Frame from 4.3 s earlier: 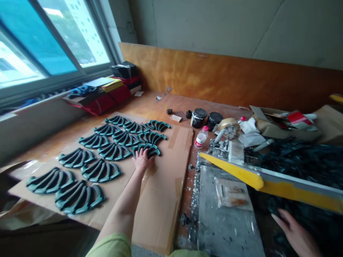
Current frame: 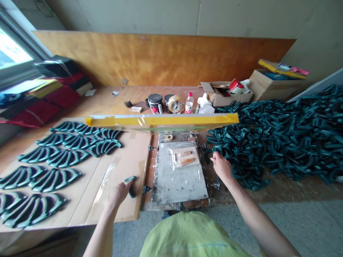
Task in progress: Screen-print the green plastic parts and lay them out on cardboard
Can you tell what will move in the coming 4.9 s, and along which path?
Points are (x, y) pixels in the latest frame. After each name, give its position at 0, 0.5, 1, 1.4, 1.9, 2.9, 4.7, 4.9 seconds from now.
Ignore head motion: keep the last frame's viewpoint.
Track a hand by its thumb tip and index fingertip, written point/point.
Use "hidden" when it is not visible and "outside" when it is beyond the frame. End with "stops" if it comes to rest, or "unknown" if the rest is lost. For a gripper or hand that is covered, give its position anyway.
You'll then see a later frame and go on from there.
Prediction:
screen-printing frame with yellow edge: (165, 124) (171, 123) (175, 171) (175, 171) (175, 171) (163, 124) (174, 148) (176, 144)
small squeegee: (174, 132) (174, 132) (174, 132) (177, 154) (176, 162) hidden (171, 130) (171, 130)
green plastic part: (216, 151) (179, 157) hidden hidden hidden (168, 161) hidden hidden
right hand: (212, 158)/(214, 158) (183, 160)/(179, 158) (183, 138)/(179, 128) (187, 154)/(183, 157) (185, 160)/(181, 162) (177, 167)/(175, 166) (178, 167)/(175, 161) (190, 158)/(187, 157)

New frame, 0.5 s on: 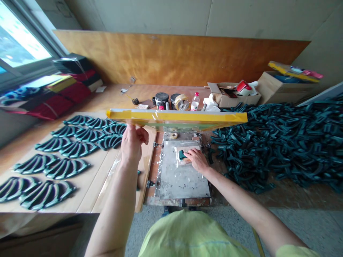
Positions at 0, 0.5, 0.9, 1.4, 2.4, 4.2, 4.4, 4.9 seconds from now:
screen-printing frame with yellow edge: (178, 121) (179, 168) (178, 169) (178, 169) (171, 122) (181, 144) (183, 141) (178, 168)
small squeegee: (182, 129) (182, 129) (184, 150) (183, 157) hidden (179, 127) (179, 127) (178, 134)
green plastic part: (183, 155) hidden hidden hidden (173, 158) hidden hidden (125, 183)
left hand: (131, 120)/(142, 128) (155, 171)/(151, 164) (155, 172)/(153, 166) (155, 172)/(153, 166) (168, 161)/(174, 165) (128, 138)/(143, 139) (127, 134)/(142, 134) (154, 171)/(152, 164)
right hand: (187, 158)/(183, 156) (189, 137)/(185, 127) (192, 152)/(187, 155) (190, 158)/(185, 160) (181, 165)/(180, 163) (182, 165)/(179, 159) (194, 156)/(192, 156) (183, 139)/(180, 133)

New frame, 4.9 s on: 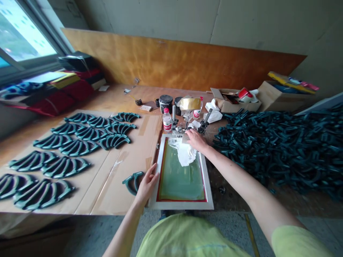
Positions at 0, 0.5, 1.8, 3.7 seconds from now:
screen-printing frame with yellow edge: (182, 171) (181, 171) (189, 136) (184, 162)
small squeegee: (186, 137) (186, 147) (190, 126) (190, 126)
left hand: (159, 173)/(156, 166) (159, 173)/(157, 167) (142, 131)/(154, 133) (148, 154)/(153, 152)
right hand: (188, 142)/(184, 135) (190, 150)/(188, 150) (205, 143)/(205, 142) (207, 144)/(205, 142)

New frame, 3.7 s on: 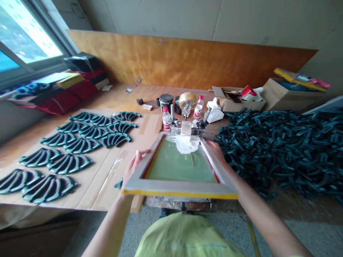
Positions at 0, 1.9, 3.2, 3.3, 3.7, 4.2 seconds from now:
screen-printing frame with yellow edge: (181, 161) (186, 122) (183, 122) (183, 122) (183, 122) (181, 157)
green plastic part: hidden (186, 157) (122, 196) stops
green plastic part: hidden hidden (215, 150) (205, 152) (184, 157) hidden
left hand: (142, 153)/(149, 151) (138, 124)/(151, 128) (129, 166)/(130, 174) (135, 159)/(136, 165) (142, 126)/(145, 129) (140, 148)/(149, 149)
right hand: (206, 144)/(204, 141) (195, 155)/(195, 149) (216, 151)/(213, 149) (205, 153)/(202, 152) (184, 153)/(181, 152) (199, 150)/(197, 145)

